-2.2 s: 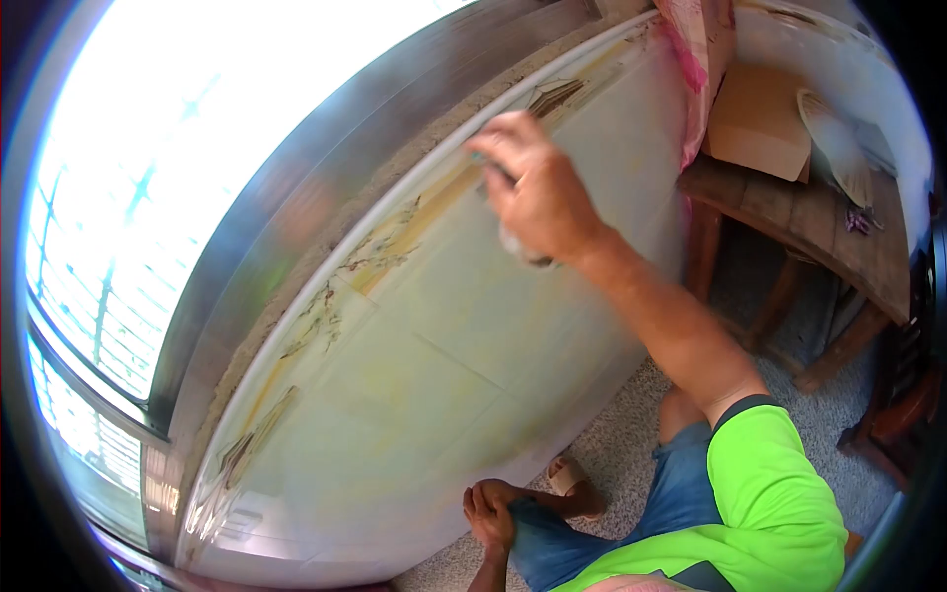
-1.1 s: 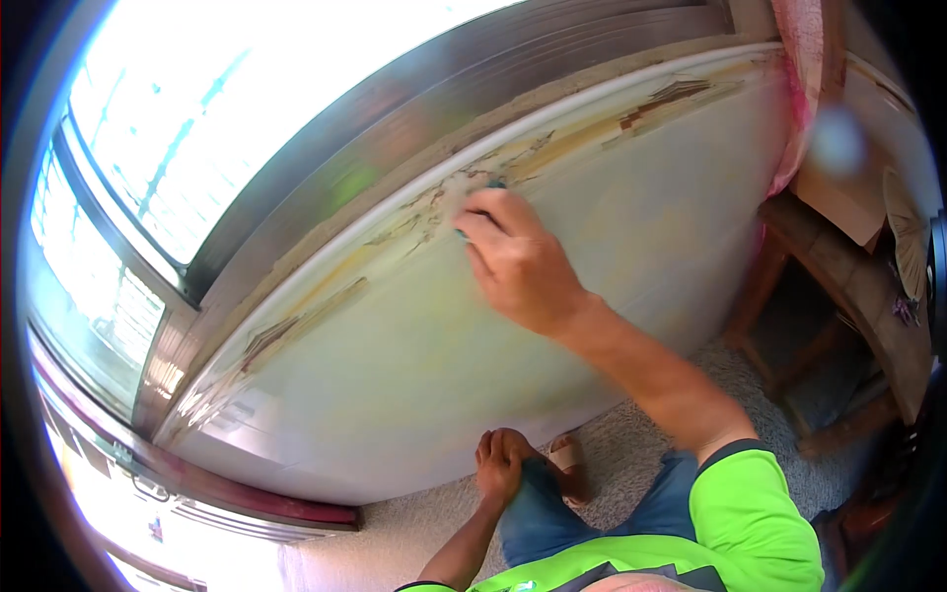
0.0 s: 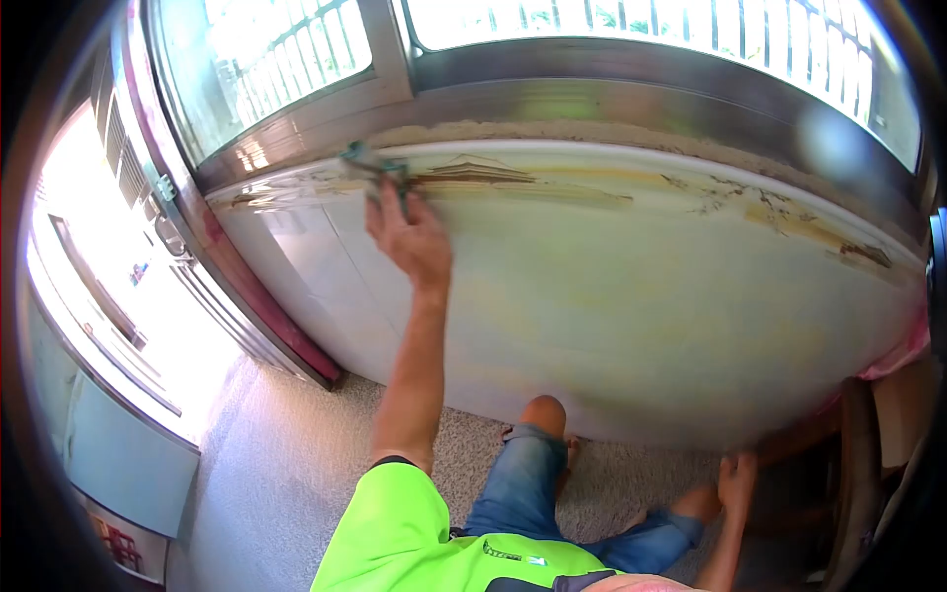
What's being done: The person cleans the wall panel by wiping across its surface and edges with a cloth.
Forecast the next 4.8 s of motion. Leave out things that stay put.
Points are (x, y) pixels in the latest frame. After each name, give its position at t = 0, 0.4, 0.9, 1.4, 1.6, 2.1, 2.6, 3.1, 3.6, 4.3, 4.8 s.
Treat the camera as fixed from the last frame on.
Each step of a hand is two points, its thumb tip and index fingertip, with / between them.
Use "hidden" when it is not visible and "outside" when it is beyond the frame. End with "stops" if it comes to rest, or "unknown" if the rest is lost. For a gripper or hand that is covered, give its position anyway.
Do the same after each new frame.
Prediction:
gray and teal cleaning cloth: (377, 169) (487, 146) (330, 174) (578, 151) (680, 213) (657, 211) (630, 204) (657, 200) stops
left hand: (419, 195)/(392, 174) (493, 192)/(485, 163) (357, 188)/(333, 175) (583, 203)/(579, 165) (667, 255)/(679, 223) (655, 238)/(655, 174) (641, 227)/(633, 172) (652, 216)/(654, 172) stops
right hand: (726, 457)/(737, 446) (718, 479)/(716, 482) stops

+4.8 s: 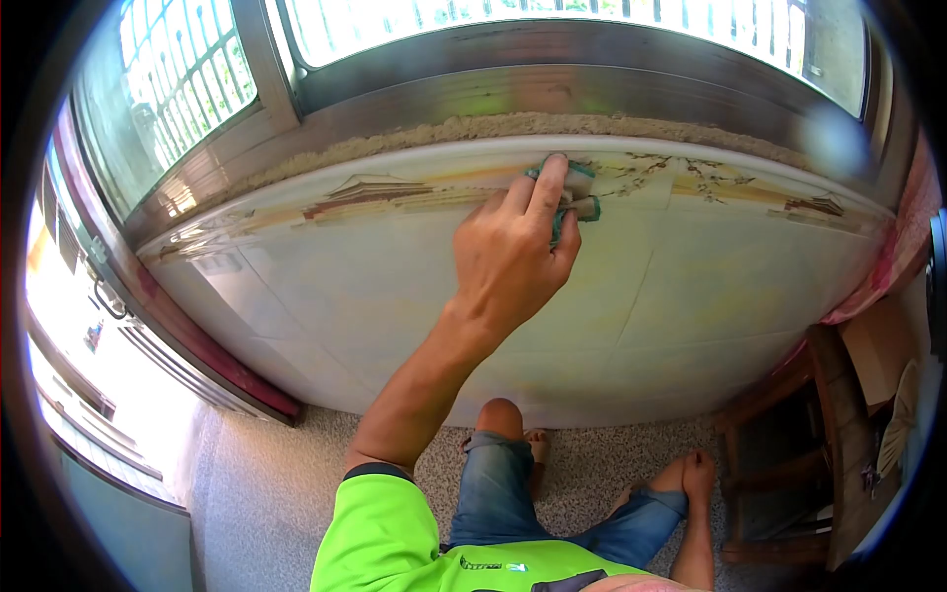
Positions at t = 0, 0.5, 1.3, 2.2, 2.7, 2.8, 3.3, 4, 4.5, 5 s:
gray and teal cleaning cloth: (571, 189) (570, 194) (571, 194) (470, 204) (396, 176) (433, 168) (224, 235) (545, 176) (710, 184) (357, 216)
left hand: (563, 212)/(562, 155) (562, 213)/(563, 157) (559, 215)/(564, 154) (460, 213)/(455, 176) (392, 183)/(375, 168) (427, 180)/(413, 164) (224, 227)/(215, 227) (534, 182)/(541, 153) (712, 190)/(728, 174) (363, 220)/(347, 204)

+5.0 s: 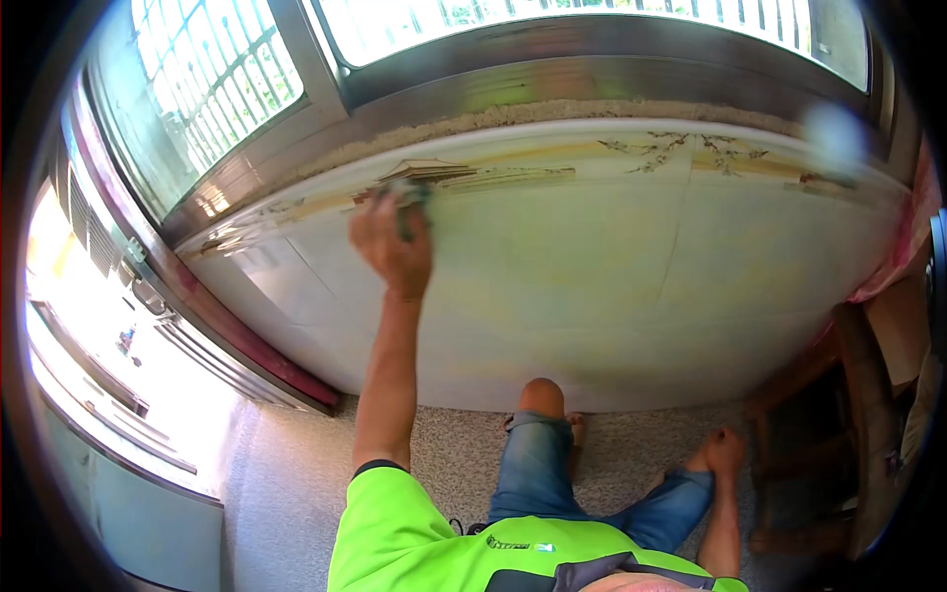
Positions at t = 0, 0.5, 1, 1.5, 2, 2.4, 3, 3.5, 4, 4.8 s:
gray and teal cleaning cloth: (405, 200) (513, 190) (705, 159) (703, 166) (760, 175) (729, 187) (778, 185) (765, 206) (761, 207) (804, 187)
left hand: (411, 203)/(396, 189) (513, 194)/(504, 175) (686, 172)/(702, 141) (684, 181)/(706, 145) (746, 186)/(762, 155) (703, 199)/(742, 170) (755, 194)/(784, 165) (743, 216)/(775, 192) (735, 210)/(771, 190) (785, 185)/(810, 169)

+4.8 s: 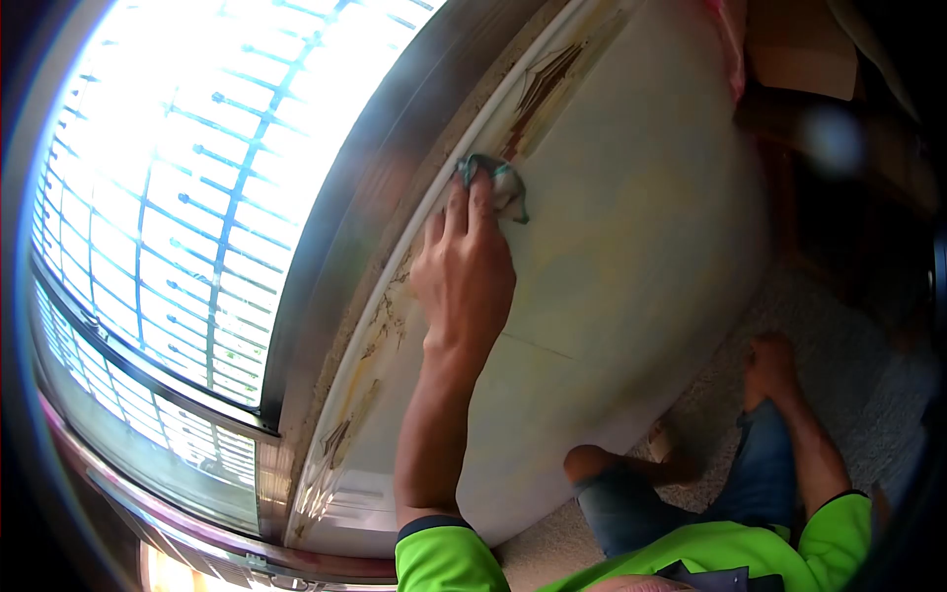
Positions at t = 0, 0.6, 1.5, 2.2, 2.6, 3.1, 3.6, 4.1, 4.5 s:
gray and teal cleaning cloth: (497, 185) (516, 129) (510, 128) (576, 23) (469, 204) (490, 195) (485, 207) (432, 284) (546, 110)
left hand: (480, 215)/(479, 166) (498, 161)/(492, 110) (499, 164)/(487, 110) (576, 57)/(566, 25) (456, 236)/(454, 182) (475, 234)/(470, 178) (473, 245)/(457, 190) (427, 315)/(412, 264) (529, 149)/(525, 94)

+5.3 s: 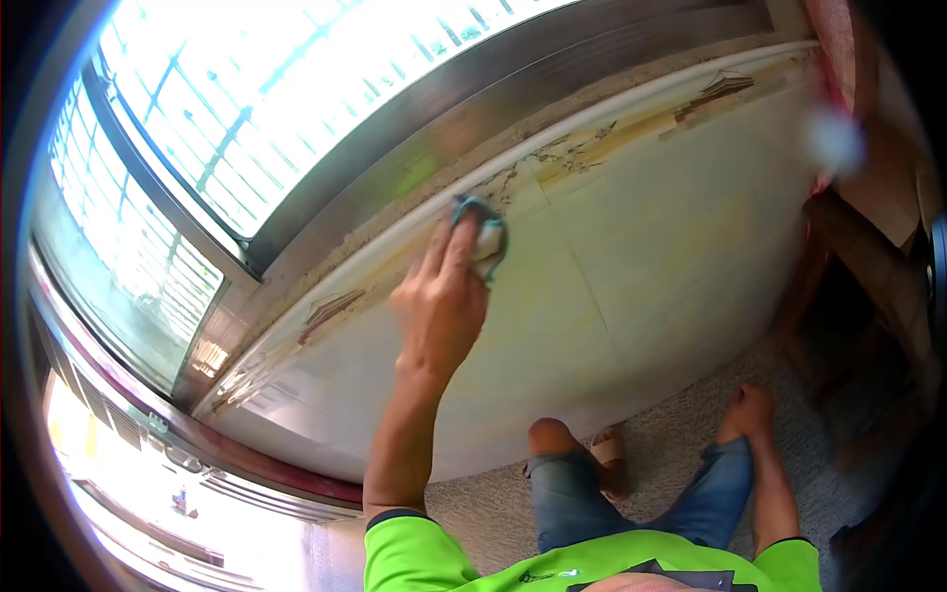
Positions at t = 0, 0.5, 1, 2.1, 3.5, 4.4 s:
gray and teal cleaning cloth: (484, 235) (476, 233) (310, 339) (324, 364) (323, 324) (291, 361)
left hand: (456, 261)/(472, 209) (458, 271)/(455, 223) (321, 354)/(291, 323) (341, 374)/(305, 360) (338, 335)/(301, 317) (293, 359)/(266, 349)

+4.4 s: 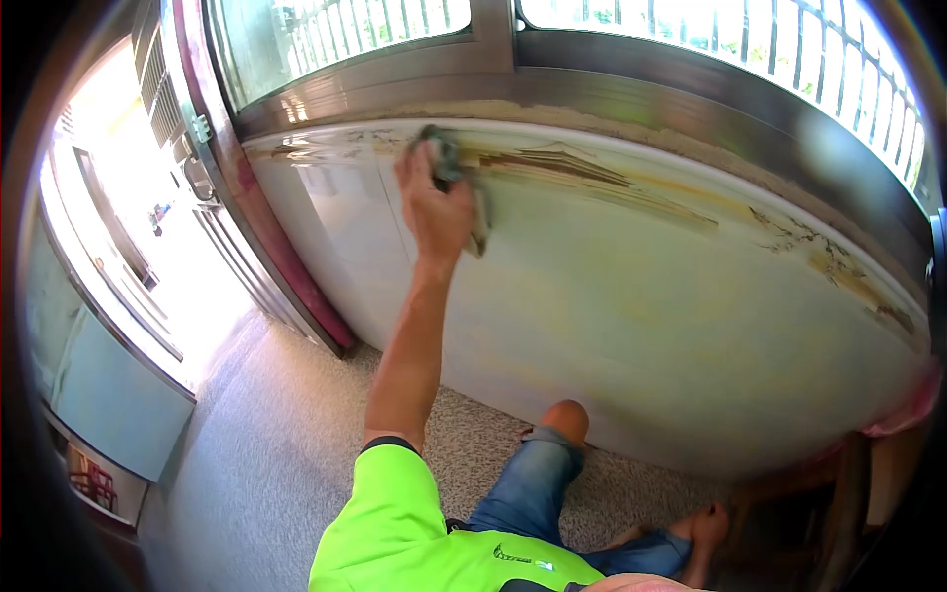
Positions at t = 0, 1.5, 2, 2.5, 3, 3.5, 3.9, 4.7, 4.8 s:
gray and teal cleaning cloth: (448, 170) (449, 176) (445, 177) (474, 184) (458, 172) (435, 157) (464, 159) (577, 263) (564, 251)
left hand: (452, 171)/(431, 137) (451, 182)/(433, 131) (451, 185)/(429, 133) (461, 188)/(443, 137) (453, 174)/(440, 143) (433, 147)/(423, 135) (460, 160)/(451, 140) (552, 266)/(554, 236) (540, 252)/(539, 224)

